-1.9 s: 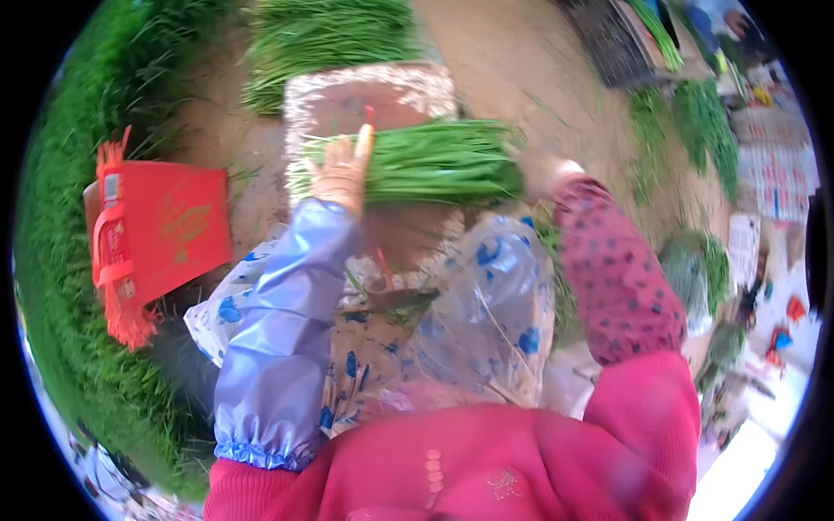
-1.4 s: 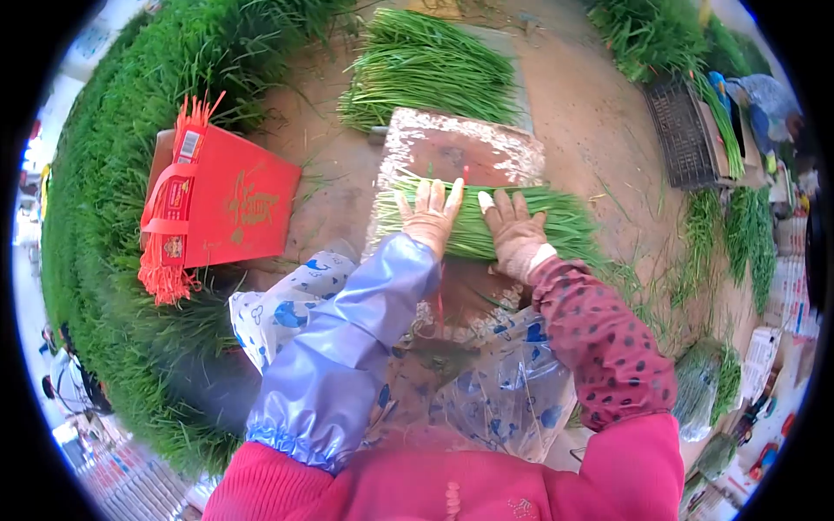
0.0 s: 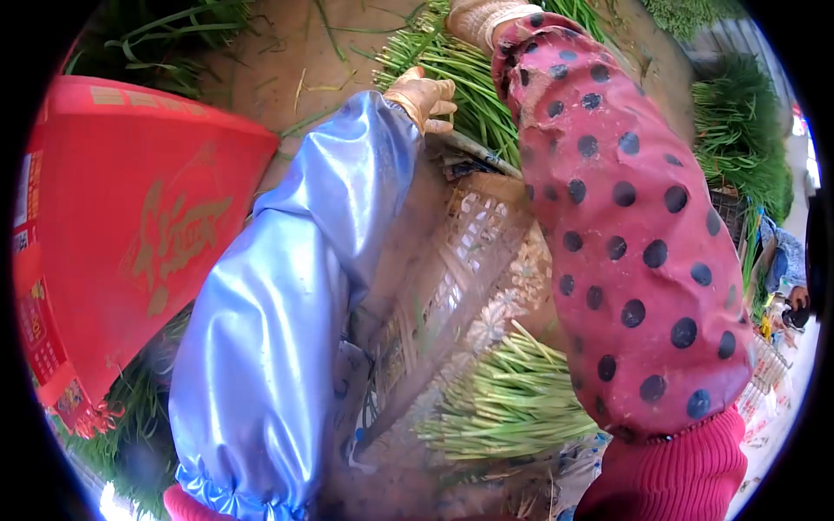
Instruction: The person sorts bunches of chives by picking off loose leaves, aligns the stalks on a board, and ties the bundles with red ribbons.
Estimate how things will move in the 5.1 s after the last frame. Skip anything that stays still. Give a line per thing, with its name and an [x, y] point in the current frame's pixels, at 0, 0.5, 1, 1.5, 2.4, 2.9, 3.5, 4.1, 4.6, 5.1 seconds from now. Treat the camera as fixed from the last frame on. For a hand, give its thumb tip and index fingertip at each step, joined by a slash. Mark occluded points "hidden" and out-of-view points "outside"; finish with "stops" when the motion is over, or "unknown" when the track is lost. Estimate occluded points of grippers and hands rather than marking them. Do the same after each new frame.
bunch of green chives: hidden hidden hidden [567, 69] [563, 71] [568, 73] [548, 82] [669, 134] [734, 271] hidden
left hand: [455, 83]/[421, 77] [449, 64]/[430, 45] [463, 33]/[448, 29] [509, 50]/[462, 11] [470, 39]/[459, 36] [528, 54]/[485, 10] outside/[517, 3] [474, 79]/[495, 44] [446, 108]/[499, 64] unknown
right hand: [454, 26]/[447, 4] outside [469, 48]/[480, 32] [560, 44]/[567, 23] [577, 38]/[580, 31] [571, 40]/[574, 27] [552, 43]/[552, 32] [750, 98]/[740, 93] [788, 267]/[789, 265] unknown

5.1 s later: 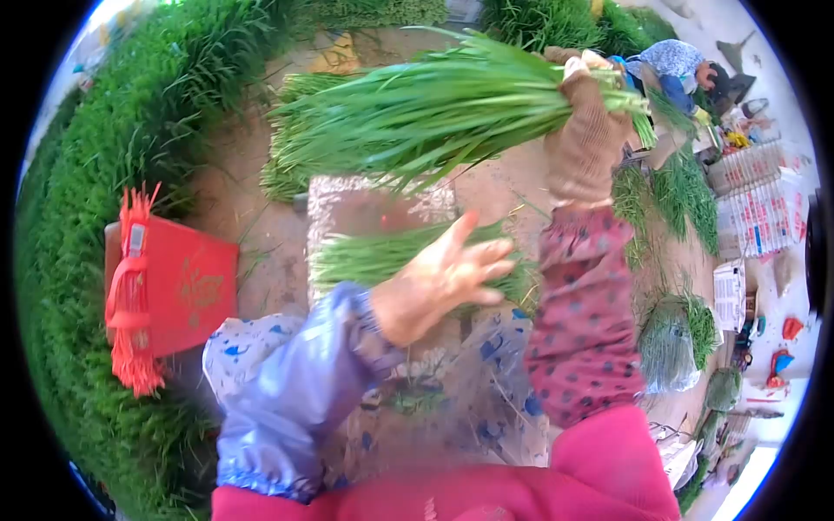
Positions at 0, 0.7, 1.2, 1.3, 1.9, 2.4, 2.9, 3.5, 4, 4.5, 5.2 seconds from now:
bunch of green chives: [463, 104] [303, 316] [387, 292] [365, 287] [383, 337] [440, 380] [490, 489] [412, 363] [470, 402] [468, 428] [453, 386]
left hand: [470, 263]/[475, 217] [333, 348]/[354, 312] [416, 375]/[396, 318] [404, 372]/[389, 320] [418, 371]/[400, 317] [416, 517]/[424, 445] [414, 519]/[503, 428] [416, 434]/[424, 413] [424, 484]/[435, 449] [433, 492]/[449, 458] [417, 448]/[437, 432]
right hand: [569, 66]/[567, 51] [497, 402]/[466, 366] [397, 391]/[392, 333] [392, 390]/[395, 327] [387, 411]/[382, 366] [413, 402]/[413, 377] [523, 479]/[519, 473] [463, 441]/[432, 419] [574, 335]/[556, 323] [637, 354]/[633, 346] [566, 427]/[562, 411]

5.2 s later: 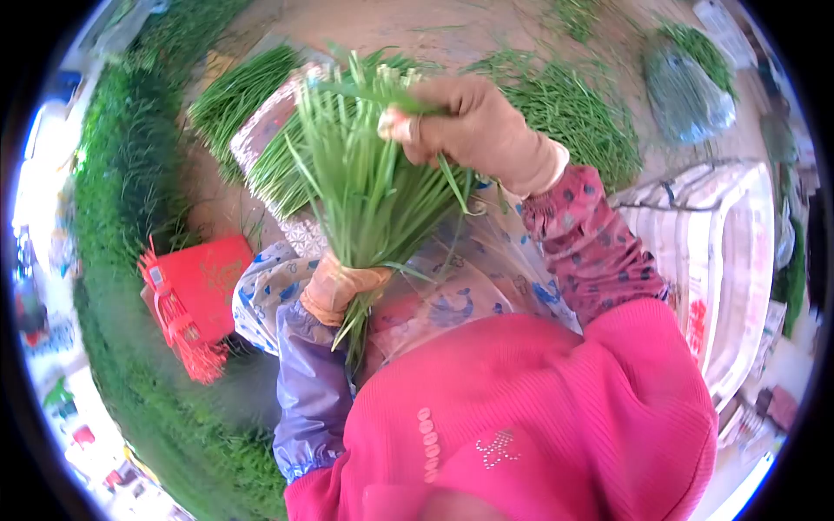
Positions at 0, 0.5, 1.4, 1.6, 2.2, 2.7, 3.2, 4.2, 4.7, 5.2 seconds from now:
bunch of green chives: [371, 189] [366, 174] [370, 186] [359, 183] [350, 178] [360, 179] [383, 194] [387, 189] [414, 207] [409, 198]
left hand: [385, 271]/[391, 244] [381, 265]/[380, 233] [374, 285]/[367, 241] [367, 284]/[365, 247] [360, 285]/[360, 261] [365, 286]/[365, 258] [372, 287]/[372, 254] [380, 289]/[380, 251] [386, 283]/[387, 243] [391, 286]/[392, 243]
right hand: [401, 126]/[390, 116] [597, 59]/[615, 44] [628, 43]/[610, 29] [589, 91]/[577, 79] [577, 84]/[571, 69] [474, 177]/[458, 183] [619, 83]/[603, 77] [516, 147]/[513, 126] [517, 178]/[481, 106] [547, 90]/[542, 74]

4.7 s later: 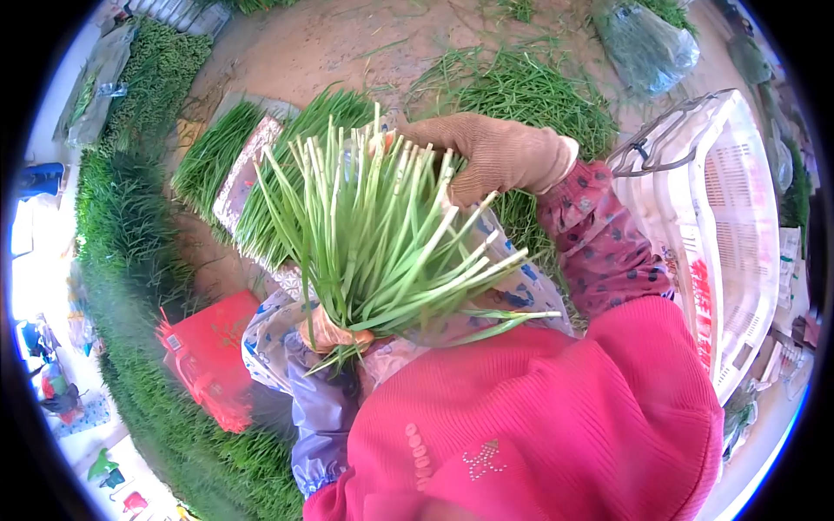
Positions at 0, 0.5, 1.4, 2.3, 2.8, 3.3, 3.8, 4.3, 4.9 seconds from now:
bunch of green chives: [371, 241] [364, 234] [366, 226] [386, 227] [402, 233] [425, 242] [360, 184] [376, 208] [367, 222]
left hand: [359, 317]/[356, 279] [363, 319]/[360, 278] [390, 310]/[390, 261] [393, 297]/[403, 274] [400, 304]/[407, 276] [408, 313]/[411, 263] [319, 235]/[356, 166] [323, 251]/[373, 202] [331, 255]/[379, 201]
right hand: [435, 199]/[382, 140] [463, 92]/[456, 76] [469, 89]/[453, 64] [426, 164]/[390, 105] [493, 50]/[483, 34] [488, 35]/[477, 20] [484, 73]/[439, 63] [550, 54]/[546, 46] [397, 174]/[411, 166]

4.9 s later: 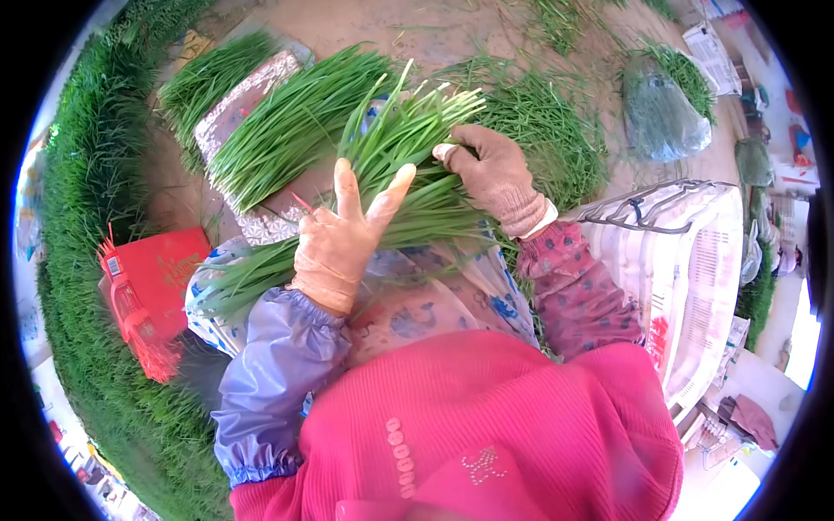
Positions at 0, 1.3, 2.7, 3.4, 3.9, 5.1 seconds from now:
bunch of green chives: [384, 189] [377, 215] [383, 237] [409, 236] [395, 202] [387, 188]
left hand: [330, 212]/[408, 171] [347, 232]/[409, 197] [362, 237]/[418, 215] [346, 226]/[376, 186] [346, 271]/[364, 236] [359, 284]/[372, 253]
right hand: [435, 151]/[446, 149] [396, 124]/[398, 131] [396, 179]/[431, 153] [459, 115]/[448, 128] [578, 104]/[563, 112] [563, 72]/[576, 52]

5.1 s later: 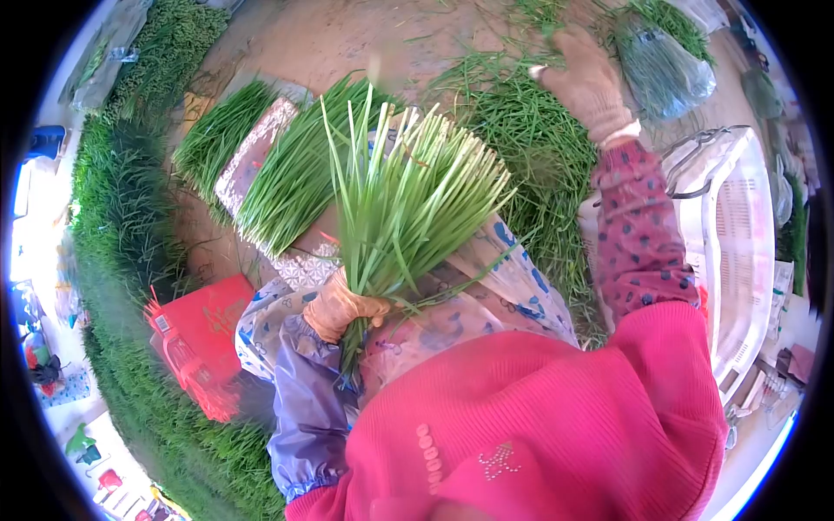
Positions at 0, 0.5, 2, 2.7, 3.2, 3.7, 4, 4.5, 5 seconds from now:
bunch of green chives: [397, 215] [385, 219] [294, 214] [320, 203] [365, 301] [379, 301] [398, 296] [392, 286] [379, 287]
left hand: [388, 309]/[396, 278] [379, 318]/[397, 269] [306, 305]/[332, 264] [307, 300]/[249, 217] [355, 391]/[329, 320] [341, 334]/[365, 250] [375, 340]/[389, 267] [358, 321]/[387, 267] [354, 328]/[367, 269]
right hand: [541, 57]/[549, 32] [502, 36]/[494, 47] [483, 264]/[464, 273] [335, 103]/[304, 103] [302, 214]/[280, 234] [311, 216]/[290, 248] [400, 81]/[362, 96] [417, 220]/[402, 192] [495, 281]/[474, 265]

